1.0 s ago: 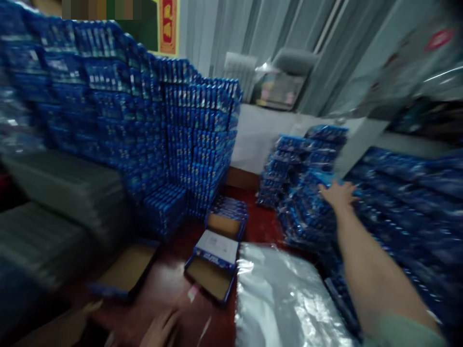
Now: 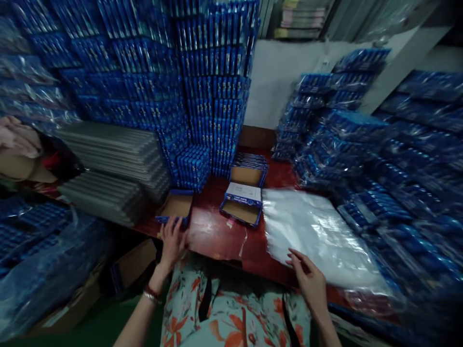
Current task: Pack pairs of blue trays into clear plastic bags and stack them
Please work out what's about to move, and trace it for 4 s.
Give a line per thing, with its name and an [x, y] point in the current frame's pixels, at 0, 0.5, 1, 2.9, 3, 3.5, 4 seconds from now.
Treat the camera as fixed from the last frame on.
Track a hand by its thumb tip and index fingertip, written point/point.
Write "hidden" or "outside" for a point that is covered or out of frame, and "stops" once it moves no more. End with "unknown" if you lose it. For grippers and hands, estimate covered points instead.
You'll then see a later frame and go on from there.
tray of blue capsules: [193, 156] [193, 156] [193, 156] [207, 163] stops
tray of blue capsules: [192, 171] [192, 171] [192, 171] [206, 177] stops
tray of blue capsules: [193, 183] [193, 183] [193, 183] [205, 189] stops
nested cardboard boxes with white base: [242, 203] [242, 203] [242, 203] [242, 203] [242, 203] [248, 180] [245, 174]
left hand: [185, 231]/[181, 217] [190, 220]/[190, 209] [197, 233]/[192, 219] [196, 193]/[191, 182] [193, 195]/[188, 185] [162, 213]/[155, 209] [156, 212]/[155, 214]
right hand: [291, 254]/[288, 248] [240, 234]/[236, 230] [232, 234]/[226, 231] [223, 174]/[225, 167] [224, 188]/[226, 177] [248, 196]/[240, 184] [212, 208]/[209, 202]

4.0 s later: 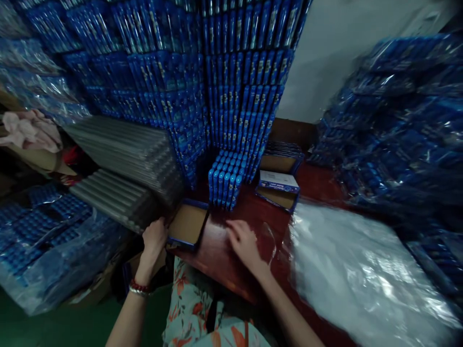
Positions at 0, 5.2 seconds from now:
stack of clear plastic bags: [362, 275] [384, 282]
left hand: [166, 225]/[165, 225] [364, 246]/[330, 226]
right hand: [231, 230]/[227, 220] [446, 296]/[451, 293]

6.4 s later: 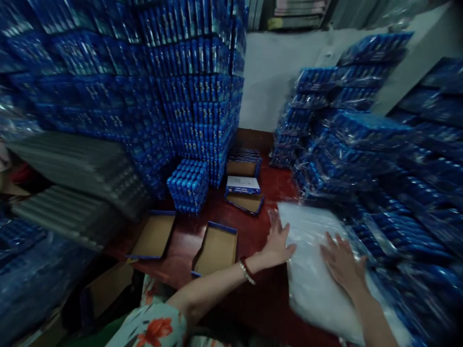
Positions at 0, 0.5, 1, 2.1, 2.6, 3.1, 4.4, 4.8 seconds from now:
tray of blue capsules: [187, 175] [187, 175] [196, 182] [211, 264] [210, 284] [213, 283] [224, 267] [224, 267]
stack of clear plastic bags: [326, 265] [320, 257] stops
clear plastic bag: hidden hidden hidden hidden hidden hidden [303, 268] [274, 251]
left hand: [295, 247]/[289, 223] [181, 195]/[167, 182] [192, 205]/[181, 186] [201, 260]/[198, 239] [211, 248]/[216, 242] [213, 247]/[215, 236] [264, 250]/[277, 240] [254, 231]/[257, 222]
right hand: [331, 243]/[330, 229] [222, 179]/[219, 177] [215, 163]/[211, 164] [226, 240]/[223, 233] [227, 256]/[220, 250] [228, 255]/[223, 248] [271, 251]/[268, 248] [271, 228]/[267, 232]

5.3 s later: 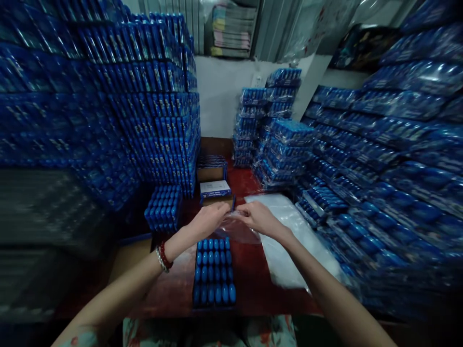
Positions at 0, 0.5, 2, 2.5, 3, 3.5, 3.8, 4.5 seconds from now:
tray of blue capsules: [214, 273] [214, 273] [214, 273] [214, 273] [214, 273] [214, 273] [214, 273] [212, 248]
clear plastic bag: [235, 227] [221, 222] [213, 224] [212, 224] [219, 236] [219, 239] [218, 273] [214, 251]
left hand: [224, 213]/[226, 215] [217, 207]/[212, 215] [192, 238]/[199, 233] unknown
right hand: [233, 215]/[242, 222] [224, 209]/[238, 220] [229, 233]/[224, 232] [227, 228]/[226, 223] [237, 262]/[233, 252] [242, 269]/[236, 273] [254, 340]/[242, 339] [230, 271]/[230, 279]

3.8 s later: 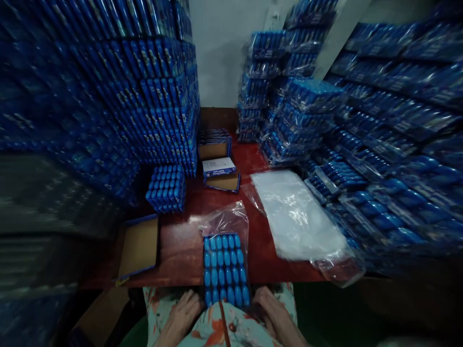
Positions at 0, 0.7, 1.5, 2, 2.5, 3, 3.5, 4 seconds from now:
tray of blue capsules: [225, 270] [219, 238] [204, 230] [178, 243] [182, 232] [163, 230] [177, 221] [180, 222]
shallow blue cardboard box: hidden hidden [219, 230] [214, 226] [214, 225] [201, 222] [211, 226] [216, 219]
clear plastic bag: [225, 249] [220, 231] [218, 208] [207, 212] [206, 210] [196, 210] [209, 206] [209, 210]
left hand: [195, 311]/[204, 306] [196, 257]/[205, 254] [194, 187]/[198, 185] [186, 181]/[194, 179] [182, 183]/[191, 183] [157, 177]/[168, 178] [200, 222]/[211, 220] [204, 238]/[211, 241]
right hand: [261, 306]/[249, 304] [238, 250]/[237, 256] [249, 173]/[252, 176] [204, 186]/[193, 179] [192, 155]/[195, 161] [247, 186]/[236, 176] [218, 201]/[210, 191] [230, 189]/[231, 193]

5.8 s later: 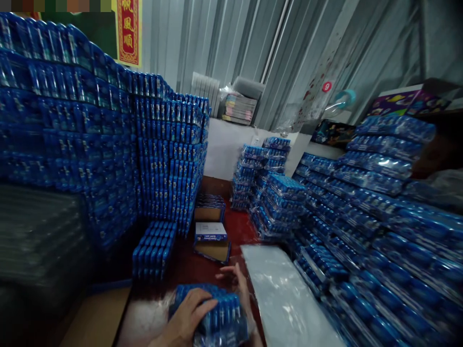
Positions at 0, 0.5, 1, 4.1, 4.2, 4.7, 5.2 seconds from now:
tray of blue capsules: [211, 313] [202, 317] [198, 298] [215, 272] stops
tray of blue capsules: [155, 244] [155, 244] [155, 244] hidden outside outside outside
clear plastic bag: [211, 313] [202, 315] [198, 298] [215, 273] stops
clear plastic bag: hidden hidden hidden hidden hidden [288, 307] [270, 325]
left hand: [210, 343]/[213, 300] outside [171, 323]/[194, 306] unknown

